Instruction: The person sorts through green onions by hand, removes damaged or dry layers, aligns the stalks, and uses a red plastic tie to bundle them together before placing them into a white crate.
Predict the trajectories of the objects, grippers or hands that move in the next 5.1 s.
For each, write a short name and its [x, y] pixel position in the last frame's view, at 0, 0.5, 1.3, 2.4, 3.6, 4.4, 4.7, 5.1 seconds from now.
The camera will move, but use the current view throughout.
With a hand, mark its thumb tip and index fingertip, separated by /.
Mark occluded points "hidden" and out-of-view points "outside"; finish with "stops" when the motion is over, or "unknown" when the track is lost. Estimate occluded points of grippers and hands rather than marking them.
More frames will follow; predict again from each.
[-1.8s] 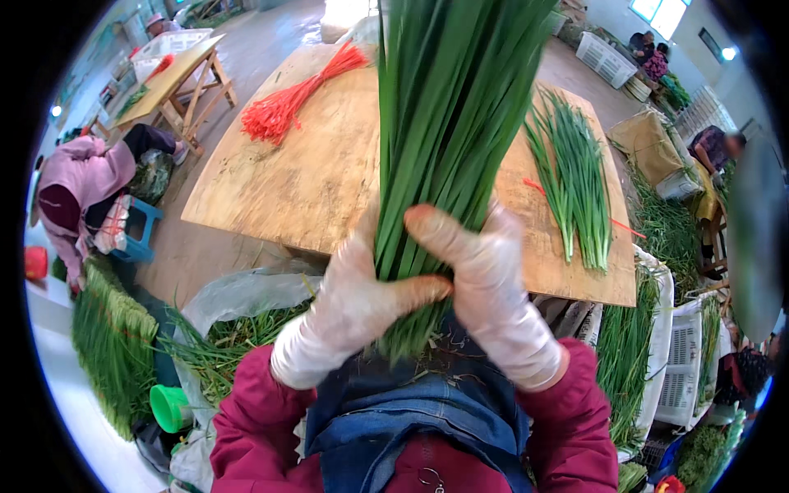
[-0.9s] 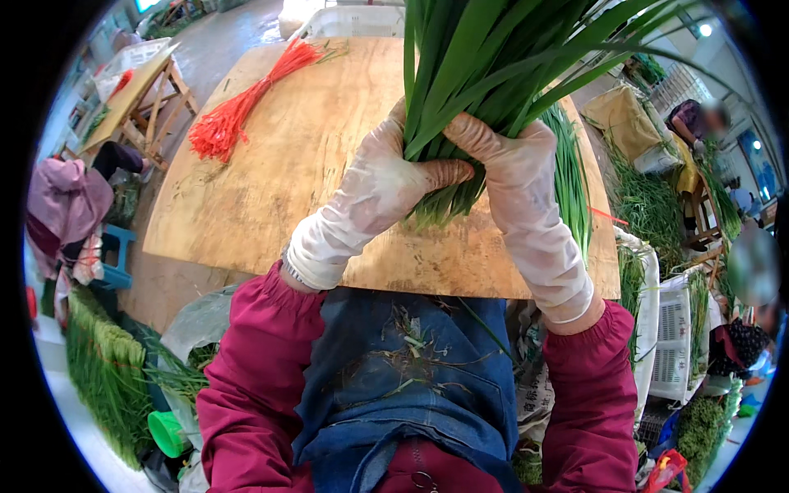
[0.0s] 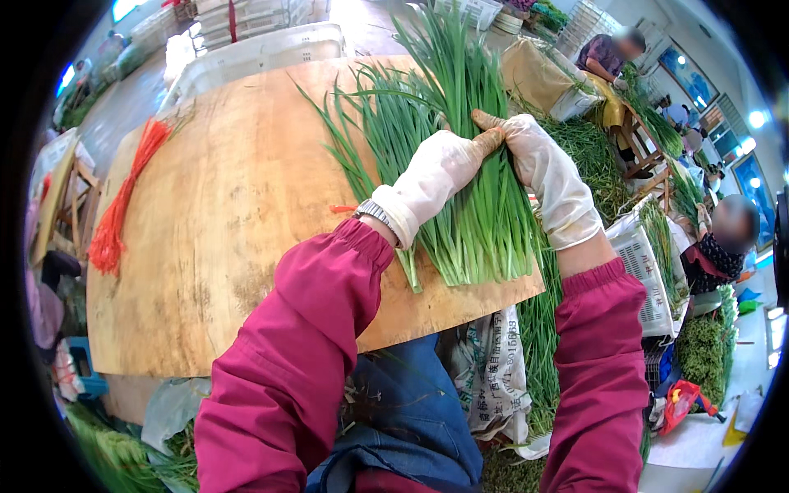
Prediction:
bunch of trimmed green onions: [475, 154] [438, 176] [412, 178] stops
bunch of untrimmed green onions: hidden hidden hidden hidden [522, 276] [505, 270] [528, 277] [525, 277]
left hand: [492, 133]/[459, 164] [457, 152]/[421, 173] [379, 222]/[378, 213] [440, 378]/[444, 375] [427, 367]/[447, 348] [439, 367]/[449, 352] [438, 368]/[452, 348] [430, 372]/[448, 351]
right hand: [471, 116]/[462, 131] [452, 140]/[457, 154] [444, 141]/[449, 160] [593, 364]/[590, 362] [530, 233]/[532, 234] [504, 233]/[512, 234] [533, 235]/[534, 230] [523, 244]/[524, 235]

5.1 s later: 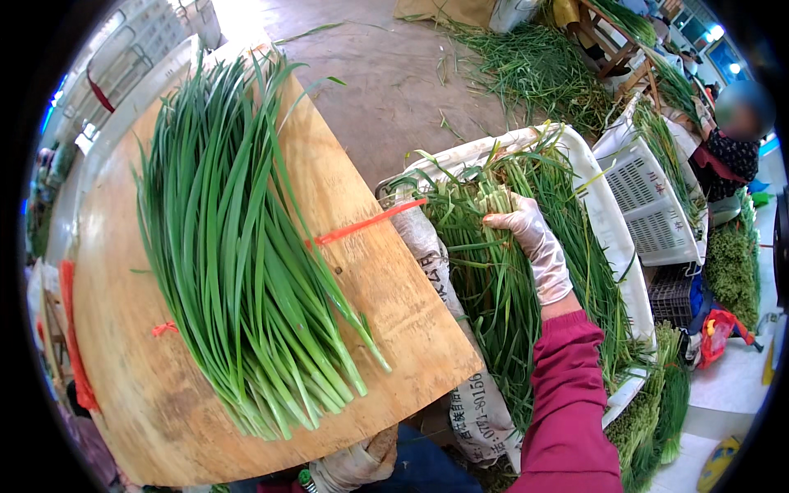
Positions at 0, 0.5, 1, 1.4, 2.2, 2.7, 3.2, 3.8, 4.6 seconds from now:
bunch of untrimmed green onions: [499, 265] [465, 262] [527, 299] [511, 334] hidden hidden hidden [538, 343] [559, 401]
left hand: [383, 441]/[396, 420] [387, 439]/[398, 419] [469, 366]/[464, 323] unknown
right hand: [486, 220]/[486, 203] [448, 247]/[464, 220] [513, 269]/[529, 230] [459, 343]/[460, 283] [502, 197]/[504, 193] [527, 182]/[531, 180] [517, 185]/[527, 180] [548, 266]/[567, 222] [541, 431]/[597, 338]

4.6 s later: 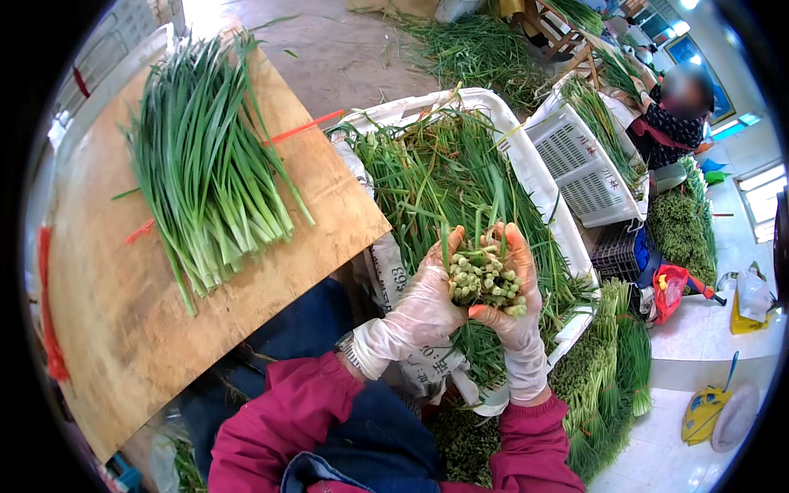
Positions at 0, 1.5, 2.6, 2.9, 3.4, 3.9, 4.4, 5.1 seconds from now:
bunch of untrimmed green onions: [485, 296] [90, 430] [161, 409] [158, 419] hidden hidden hidden hidden

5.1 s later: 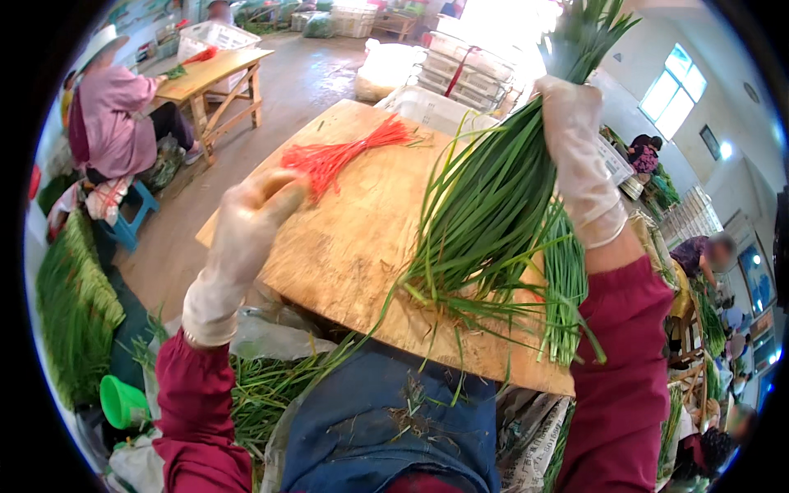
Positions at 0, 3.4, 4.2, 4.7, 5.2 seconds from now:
bunch of untrimmed green onions: [512, 185] [540, 192] [554, 173] [561, 175] [551, 179]
left hand: [299, 189]/[305, 189] [278, 384]/[269, 382] [312, 372]/[311, 366] [461, 266]/[443, 187] [421, 258]/[421, 233]
right hand: [549, 84]/[551, 96] [577, 82]/[581, 87] [618, 64]/[617, 85] outside outside/[612, 16]

